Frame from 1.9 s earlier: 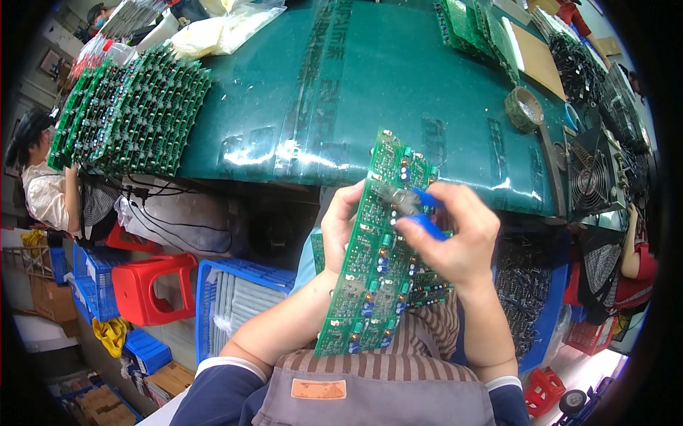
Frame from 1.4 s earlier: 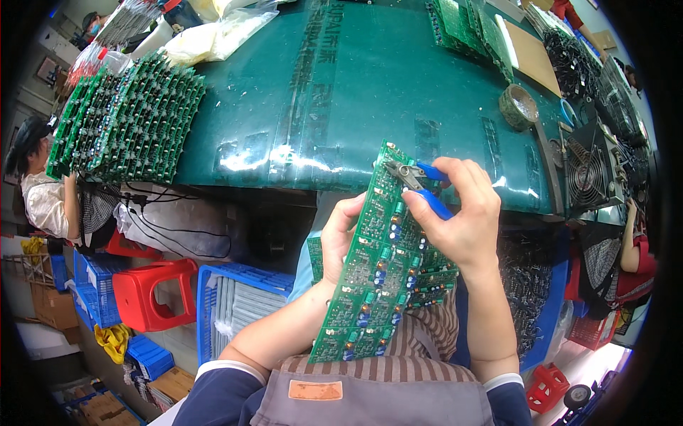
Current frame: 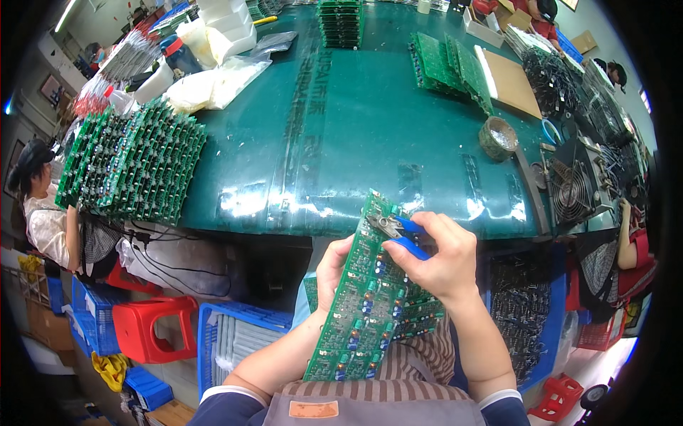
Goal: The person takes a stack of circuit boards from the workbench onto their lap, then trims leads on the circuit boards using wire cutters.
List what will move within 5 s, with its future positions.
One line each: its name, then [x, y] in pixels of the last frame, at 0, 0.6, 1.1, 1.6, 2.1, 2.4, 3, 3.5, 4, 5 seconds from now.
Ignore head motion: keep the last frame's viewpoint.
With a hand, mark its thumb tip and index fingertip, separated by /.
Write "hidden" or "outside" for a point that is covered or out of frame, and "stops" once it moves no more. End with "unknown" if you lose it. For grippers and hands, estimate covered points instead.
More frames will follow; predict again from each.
blue-handled wire cutters: [397, 231] [446, 313] [466, 326] [447, 250] [428, 247] [428, 249] [427, 253] [423, 255] [422, 258] [403, 272]
green circuit board panel: [365, 292] [310, 156] stops
green circuit board panel: hidden [372, 332] [375, 333] [366, 298] [364, 292] [364, 295] [363, 297] [362, 296] [359, 292] [356, 288]
left hand: [345, 234]/[379, 231] [337, 121]/[316, 106] [392, 242]/[397, 210] [378, 267]/[417, 266] [343, 233]/[403, 232] [344, 234]/[403, 235] [346, 240]/[402, 240] [344, 237]/[398, 237] [328, 230]/[385, 227] [327, 223]/[375, 217]
right hand: [384, 248]/[413, 223] [435, 317]/[449, 303] [434, 325]/[448, 316] [419, 268]/[457, 239] [415, 265]/[440, 231] [413, 268]/[439, 233] [412, 263]/[443, 239] [408, 269]/[439, 243] [404, 273]/[435, 248] [388, 286]/[417, 259]

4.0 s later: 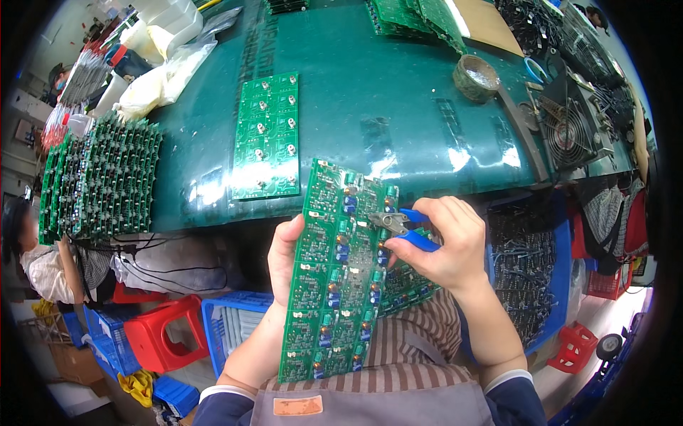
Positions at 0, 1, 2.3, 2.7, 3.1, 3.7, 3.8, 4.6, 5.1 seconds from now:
blue-handled wire cutters: [402, 225] [382, 244] [376, 269] [373, 270] [371, 269] [373, 283] [368, 288] [364, 292] [362, 292]
green circuit board panel: [337, 272] [333, 268] [325, 260] [329, 259] [328, 256] [314, 248] stops
left hand: [284, 210]/[350, 196] [281, 202]/[335, 186] [274, 191]/[344, 172] [270, 194]/[337, 173] [265, 193]/[335, 170] [249, 183]/[318, 159] [249, 183]/[317, 159] [257, 180]/[320, 162] [251, 180]/[313, 160]
right hand: [385, 244]/[416, 211] [368, 262]/[397, 227] [360, 287]/[387, 247] [358, 290]/[385, 254] [356, 288]/[384, 251] [361, 298]/[384, 260] [359, 303]/[379, 264] [354, 311]/[373, 271] [354, 310]/[372, 270]

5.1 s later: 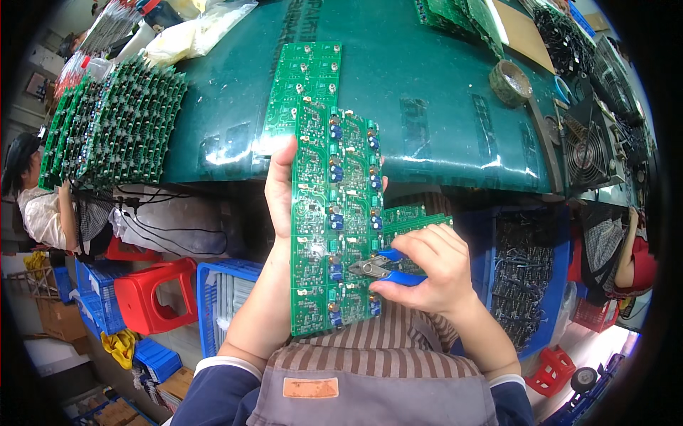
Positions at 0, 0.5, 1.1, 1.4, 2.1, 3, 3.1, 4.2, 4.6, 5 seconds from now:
blue-handled wire cutters: [382, 267] [383, 275] [381, 286] [379, 287] [379, 288] [361, 286] [362, 286] [365, 291] [375, 270] [372, 252]
green circuit board panel: [337, 217] [328, 211] [327, 205] [325, 204] [323, 202] [340, 201] [341, 201] [343, 200] [343, 200] [355, 212]
left hand: [289, 134]/[355, 125] [278, 128]/[341, 115] [269, 123]/[338, 107] unknown
right hand: [370, 285]/[396, 246] [372, 293]/[396, 252] [371, 305]/[394, 264] [368, 304]/[392, 260] [367, 306]/[391, 266] [352, 306]/[373, 261] [352, 308]/[373, 265] [353, 308]/[375, 267] [359, 288]/[384, 245] [357, 274]/[383, 230]

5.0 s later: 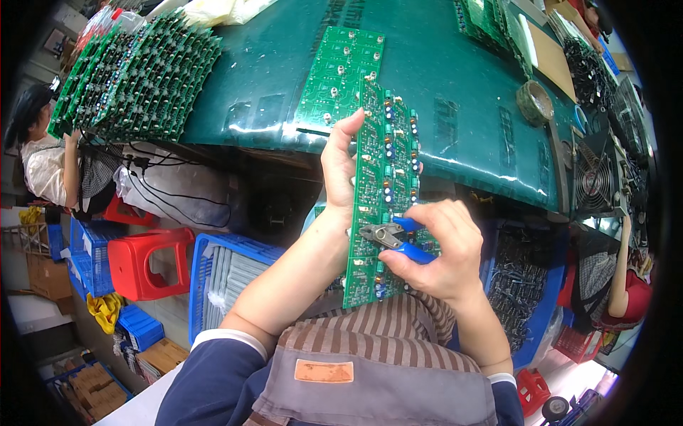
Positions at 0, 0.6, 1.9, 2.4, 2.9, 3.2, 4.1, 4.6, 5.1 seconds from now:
blue-handled wire cutters: [395, 236] [393, 238] [411, 214] [411, 214] [409, 217] [407, 218] [425, 183] [425, 187] [440, 169]
green circuit board panel: [384, 195] [386, 194] [399, 205] [396, 204] [399, 206] [398, 205] [404, 214] [405, 215] [407, 220]
left hand: [358, 106]/[402, 110] [358, 107]/[406, 112] [376, 121]/[416, 132] [374, 121]/[414, 133] [375, 124]/[417, 133] [372, 122]/[413, 130] [377, 138]/[428, 139] [379, 139]/[430, 140] [377, 144]/[430, 148]
right hand: [377, 257]/[409, 216] [375, 260]/[408, 219] [391, 231]/[425, 195] [391, 231]/[424, 198] [389, 233]/[424, 201] [385, 235]/[422, 199] [405, 197]/[441, 169] [405, 201]/[439, 171] [418, 182]/[453, 159]

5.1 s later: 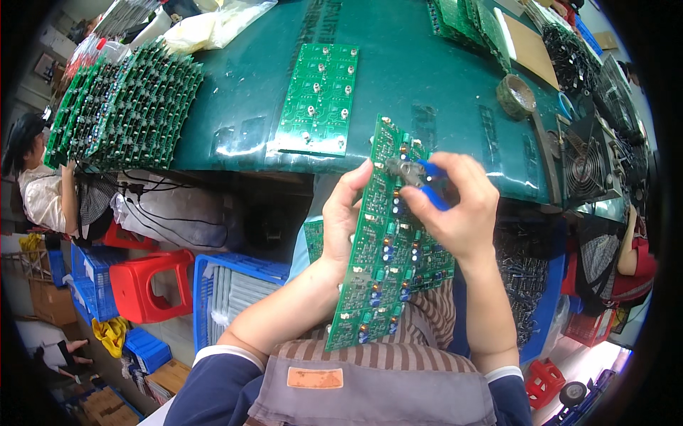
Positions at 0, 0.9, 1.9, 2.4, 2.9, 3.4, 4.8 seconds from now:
blue-handled wire cutters: [418, 177] [413, 162] [448, 215] [447, 259] [482, 263] [508, 216] [447, 197]
green circuit board panel: [384, 232] [383, 237] [309, 112] [308, 96] [312, 94] [318, 92] [318, 92]
green circuit board panel: hidden hidden [384, 272] [384, 272] [394, 264] [400, 227] [383, 242]
left hand: [353, 160]/[406, 157] [354, 164]/[404, 162] [289, 35]/[330, 45] [297, 47]/[297, 54] [298, 55]/[288, 50] [380, 133]/[432, 154] [345, 189]/[410, 185]
right hand: [398, 192]/[431, 165] [396, 177]/[426, 155] [430, 227]/[459, 206] [436, 264]/[454, 248] [456, 266]/[468, 254] [479, 213]/[483, 201] [425, 210]/[462, 187]

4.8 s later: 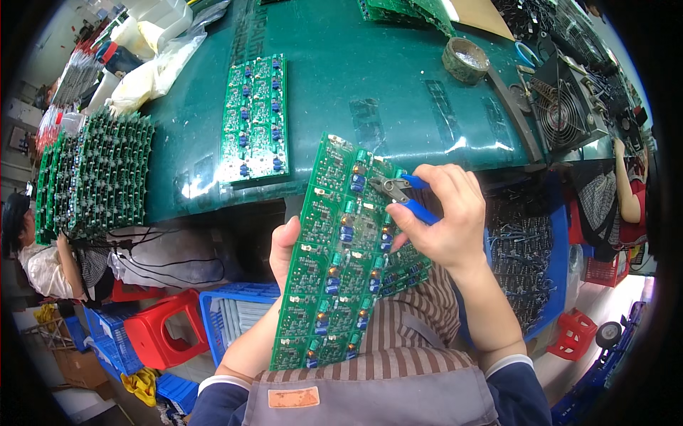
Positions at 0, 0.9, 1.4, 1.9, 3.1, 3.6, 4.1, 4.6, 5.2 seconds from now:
blue-handled wire cutters: [402, 192] [384, 221] [380, 223] [378, 224] [366, 244] [367, 245] [367, 255] [363, 271] [360, 272]
green circuit board panel: [339, 256] [328, 249] [328, 248] [325, 247] [314, 239] [315, 237] [311, 236] [301, 229] [299, 225]
left hand: [284, 214]/[356, 190] [261, 206]/[331, 178] [260, 205]/[337, 175] [254, 203]/[342, 167] [259, 178]/[339, 152] [260, 176]/[336, 150] [256, 174]/[331, 149] [243, 165]/[317, 138] [241, 165]/[310, 136]
right hand: [382, 211]/[418, 177] [367, 238]/[394, 200] [361, 242]/[392, 203] [361, 242]/[390, 201] [352, 263]/[383, 223] [352, 265]/[381, 225] [352, 275]/[380, 235] [349, 292]/[372, 251] [348, 294]/[371, 249]

